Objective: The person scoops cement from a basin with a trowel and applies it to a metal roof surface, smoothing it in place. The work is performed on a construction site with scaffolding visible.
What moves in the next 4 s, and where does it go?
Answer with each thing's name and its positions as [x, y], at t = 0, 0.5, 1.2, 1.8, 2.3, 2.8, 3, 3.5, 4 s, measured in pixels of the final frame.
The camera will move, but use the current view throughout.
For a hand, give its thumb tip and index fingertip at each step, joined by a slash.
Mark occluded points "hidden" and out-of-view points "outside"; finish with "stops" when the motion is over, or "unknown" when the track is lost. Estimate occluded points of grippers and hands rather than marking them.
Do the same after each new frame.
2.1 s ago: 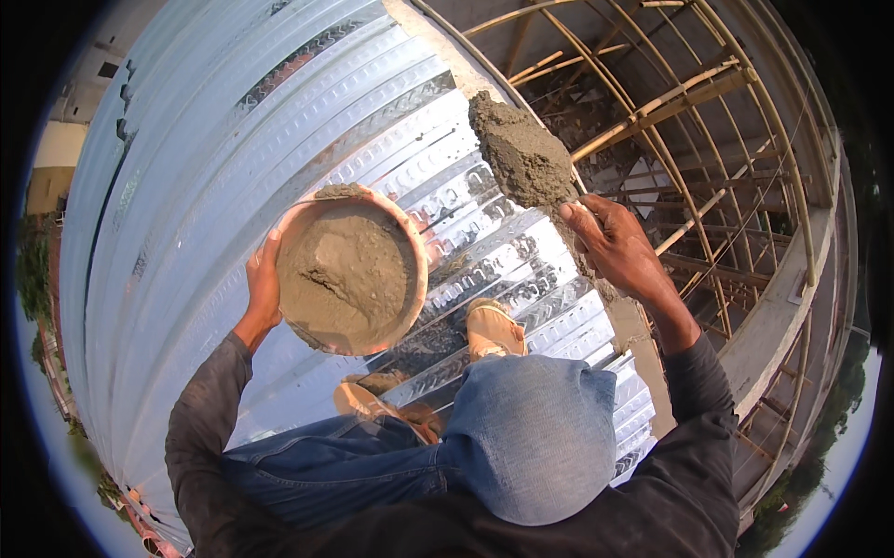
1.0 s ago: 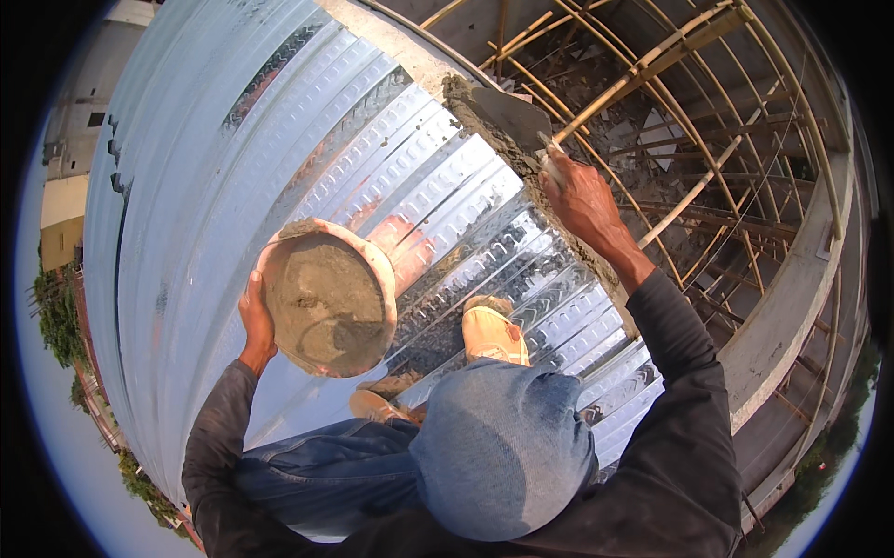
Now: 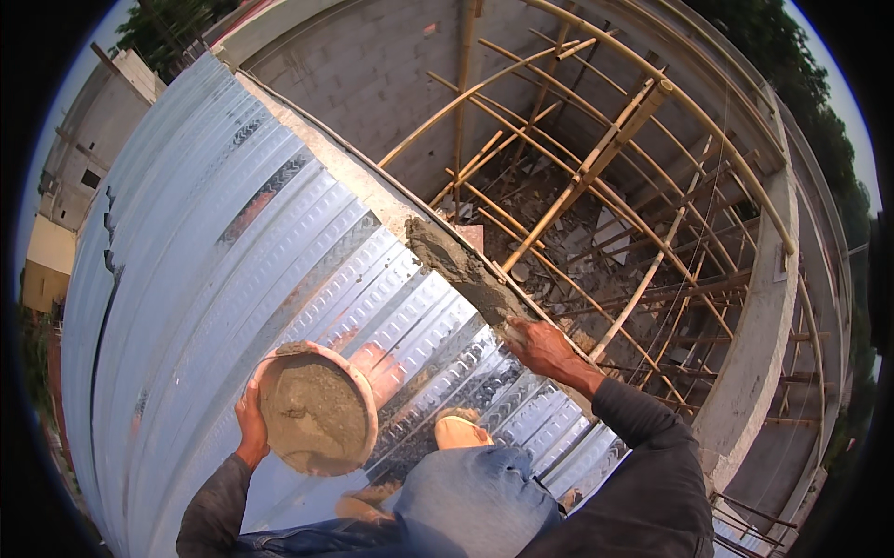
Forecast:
orange cement bucket: [314, 410] [317, 408] [311, 410] [308, 407] [311, 407] [352, 391] [353, 388] stops
metal trowel: [494, 308] [484, 266] [518, 328] [524, 321] [541, 315] [392, 348] [387, 411] [377, 422] [330, 335]
left hand: [251, 380]/[268, 377] [250, 379]/[265, 377] [248, 378]/[264, 379] [245, 377]/[261, 377] [247, 377]/[261, 376] [296, 340]/[301, 360] [300, 333]/[302, 355] [294, 334]/[302, 345] [294, 325]/[306, 336]
right hand: [514, 339]/[515, 315] [507, 305]/[504, 279] [539, 362]/[542, 333] [547, 363]/[550, 341] [558, 360]/[564, 340] [445, 381]/[453, 360] [418, 411]/[435, 397] [400, 432]/[416, 422] [379, 346]/[375, 333]

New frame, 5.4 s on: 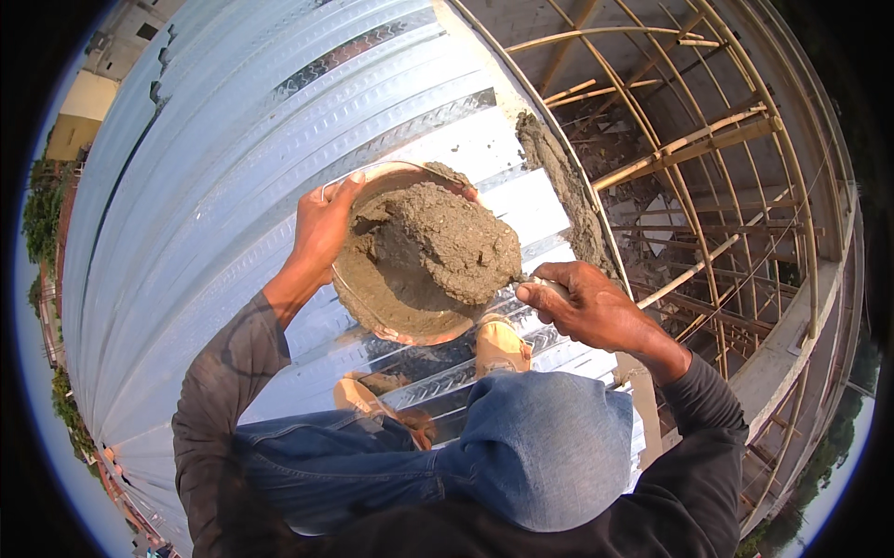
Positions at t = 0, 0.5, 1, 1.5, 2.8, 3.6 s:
orange cement bucket: [402, 255] [422, 256] [417, 261] stops
metal trowel: [475, 257] [561, 107] [530, 115] [532, 133] [538, 127] [567, 190]
right hand: [521, 287]/[538, 304] [571, 143]/[583, 145] [540, 148]/[550, 142] [535, 159]/[546, 165] [555, 145]/[562, 169] [587, 209]/[594, 229]

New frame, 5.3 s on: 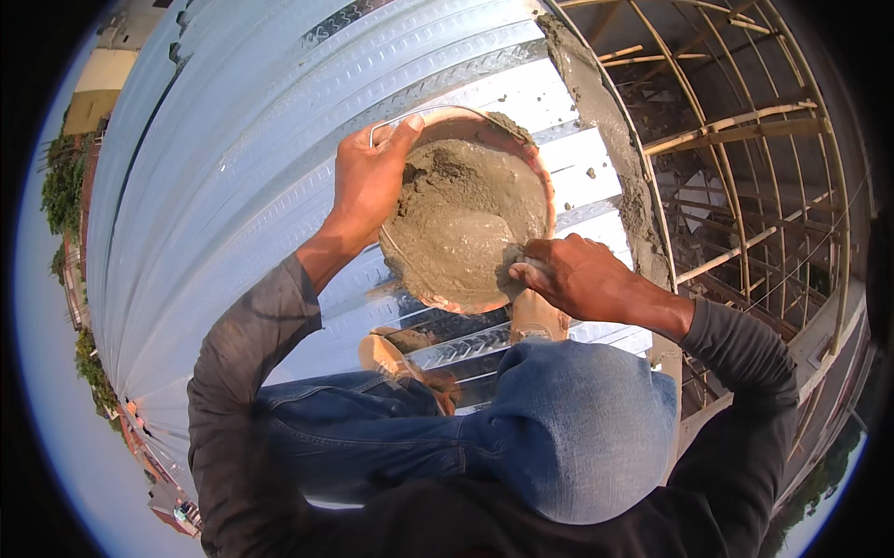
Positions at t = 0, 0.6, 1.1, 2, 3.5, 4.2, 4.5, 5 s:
orange cement bucket: [468, 211] [428, 202] [393, 199] [386, 199] [395, 198] [389, 197] stops
metal trowel: [497, 254] [588, 220] [670, 266] [656, 277] [655, 191] [653, 264] [650, 258] [647, 249]
left hand: [417, 123]/[419, 142] [373, 115]/[388, 129] [350, 118]/[365, 127] [343, 120]/[355, 125] [354, 117]/[362, 127] [348, 118]/[356, 124] stops
right hand: [522, 272]/[536, 270] [629, 269]/[625, 286] [670, 306]/[684, 298] [667, 317]/[674, 309] [662, 248]/[675, 242] [660, 294]/[667, 287] [655, 294]/[665, 293] [659, 281]/[657, 290]

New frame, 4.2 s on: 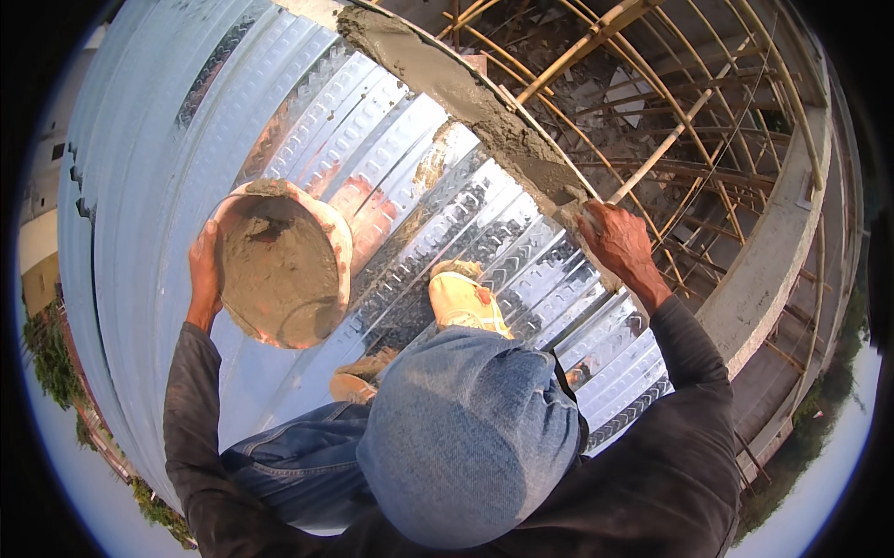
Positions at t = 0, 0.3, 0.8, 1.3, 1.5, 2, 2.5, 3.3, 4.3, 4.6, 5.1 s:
orange cement bucket: [281, 264] [281, 263] [279, 264] [276, 261] [286, 262] [325, 243] [315, 244] [328, 239] [319, 243] stops
metal trowel: [562, 195] [555, 191] [552, 182] [602, 241] [624, 241] [340, 165] [303, 212] [367, 267] [470, 138] [529, 110] [511, 84]
left hand: [210, 222]/[227, 217] [210, 223]/[228, 219] [210, 223]/[227, 219] [208, 222]/[225, 217] [209, 221]/[229, 217] [263, 176]/[265, 208] [253, 173]/[264, 192] [257, 179]/[261, 210] [239, 189]/[250, 206] [246, 182]/[252, 203] [254, 183]/[255, 211]
right hand: [582, 223]/[590, 210] [577, 226]/[590, 218] [578, 209]/[585, 217] [626, 267]/[635, 266] [644, 277]/[657, 275] [415, 202]/[416, 183] [377, 210]/[384, 208] [388, 270]/[412, 260] [521, 181]/[553, 214] [563, 146]/[584, 180] [542, 115]/[555, 144]

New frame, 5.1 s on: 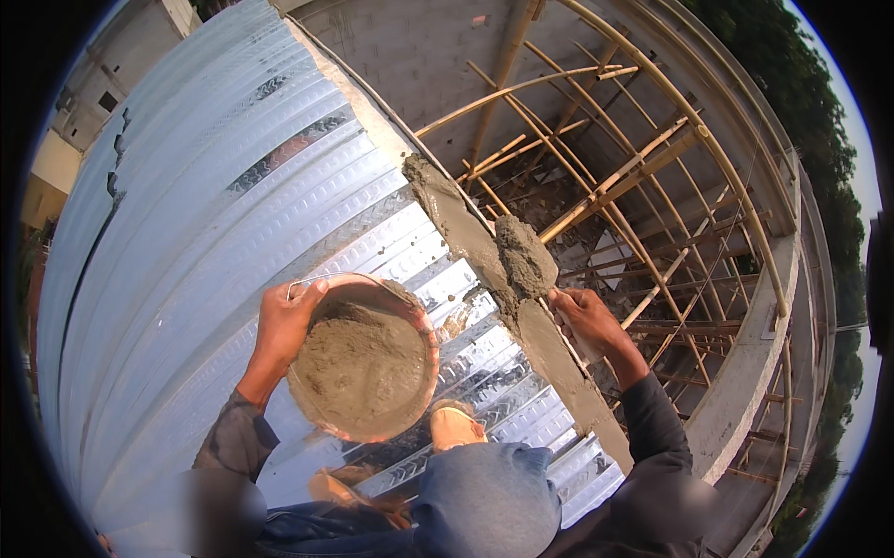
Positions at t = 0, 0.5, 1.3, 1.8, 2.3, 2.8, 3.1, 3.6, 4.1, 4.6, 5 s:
metal trowel: [532, 265] [515, 248] [421, 118] [415, 164] [439, 192] [485, 238] [460, 307] [411, 391] [395, 386] [442, 205] [426, 129]
left hand: [321, 284]/[310, 307] [325, 286]/[306, 313] [324, 296]/[304, 329] [319, 299]/[301, 331] [317, 295]/[294, 328] [319, 291]/[303, 322] [345, 285]/[335, 312] [347, 286]/[336, 314] [321, 276]/[317, 298] [313, 278]/[310, 303] [314, 290]/[308, 320]
right hand: [551, 293]/[555, 315] [535, 273]/[541, 296] [419, 147]/[433, 151] [431, 168]/[444, 180] [459, 194]/[474, 211] [509, 253]/[523, 256] [511, 344]/[519, 324] [439, 401]/[448, 395] [436, 402]/[448, 403] [478, 236]/[494, 261] [421, 166]/[436, 162]

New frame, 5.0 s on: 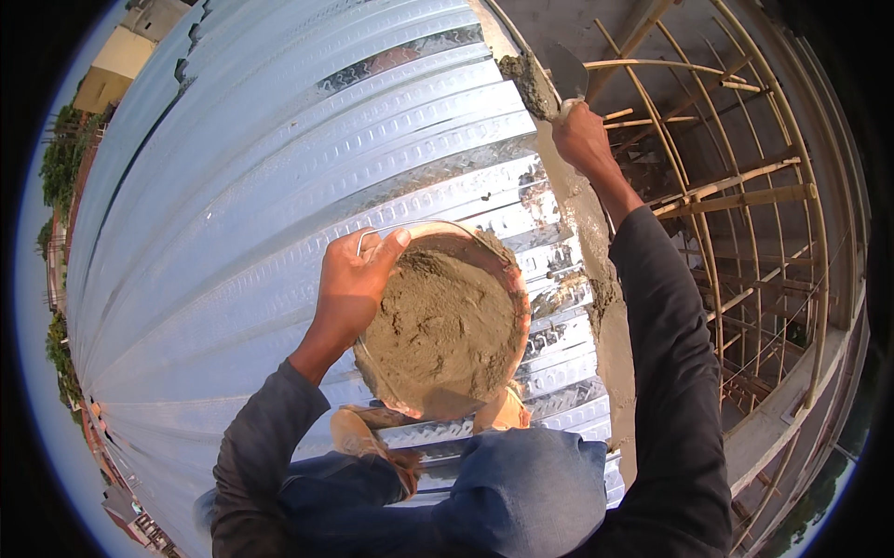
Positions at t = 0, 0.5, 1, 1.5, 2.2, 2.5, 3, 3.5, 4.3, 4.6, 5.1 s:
orange cement bucket: [441, 319] [443, 321] [444, 322] [445, 320] [443, 323] [445, 323] [439, 325] [446, 323] [463, 334] [457, 328] [461, 355]
metal trowel: [567, 78] [543, 77] [540, 85] [546, 80] [551, 116] [578, 126] [556, 138] [532, 278] [519, 287] [482, 354] [467, 358]
left hand: [404, 234]/[386, 266] [404, 243]/[376, 279] [408, 241]/[375, 278] [407, 243]/[371, 279] [405, 242]/[376, 276] [412, 243]/[380, 279] [404, 242]/[377, 277] [423, 230]/[409, 244] [441, 252]/[426, 271] [419, 250]/[420, 261] [447, 288]/[434, 298]
right hand: [553, 116]/[568, 117] [545, 114]/[552, 117] [542, 116]/[550, 119] [564, 85]/[560, 102] [578, 126]/[589, 143] [595, 133]/[608, 149] [582, 148]/[590, 162] [596, 331]/[604, 311] [561, 341]/[568, 321] [502, 386]/[518, 373] [502, 390]/[526, 384]

